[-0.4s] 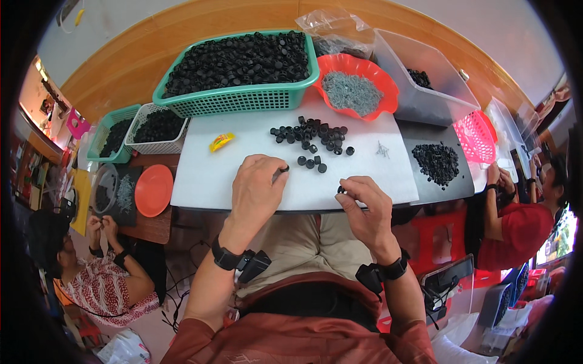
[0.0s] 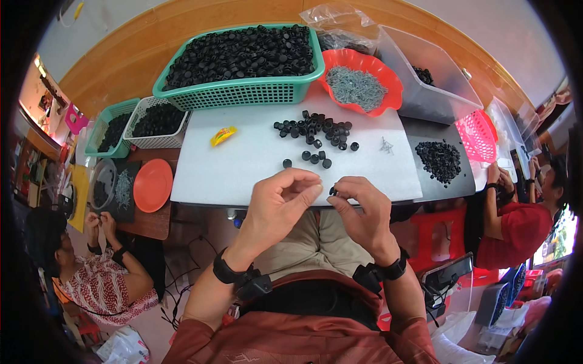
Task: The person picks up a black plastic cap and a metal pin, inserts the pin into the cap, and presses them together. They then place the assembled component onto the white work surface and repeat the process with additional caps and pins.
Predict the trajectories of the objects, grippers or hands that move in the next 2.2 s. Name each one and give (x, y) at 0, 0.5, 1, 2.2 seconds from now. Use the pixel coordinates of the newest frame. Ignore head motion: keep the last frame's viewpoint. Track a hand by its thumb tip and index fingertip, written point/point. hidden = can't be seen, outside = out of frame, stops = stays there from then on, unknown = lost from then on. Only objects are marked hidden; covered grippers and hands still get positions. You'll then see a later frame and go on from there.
small black plastic piece: (332, 191) (332, 208) (338, 190) (344, 187)
left hand: (318, 189)/(317, 180) (326, 204)/(333, 201) (334, 197)/(337, 189) (337, 192)/(343, 184)
right hand: (331, 201)/(337, 187) (329, 213)/(336, 202) (399, 152)/(400, 144) (382, 178)/(384, 172)

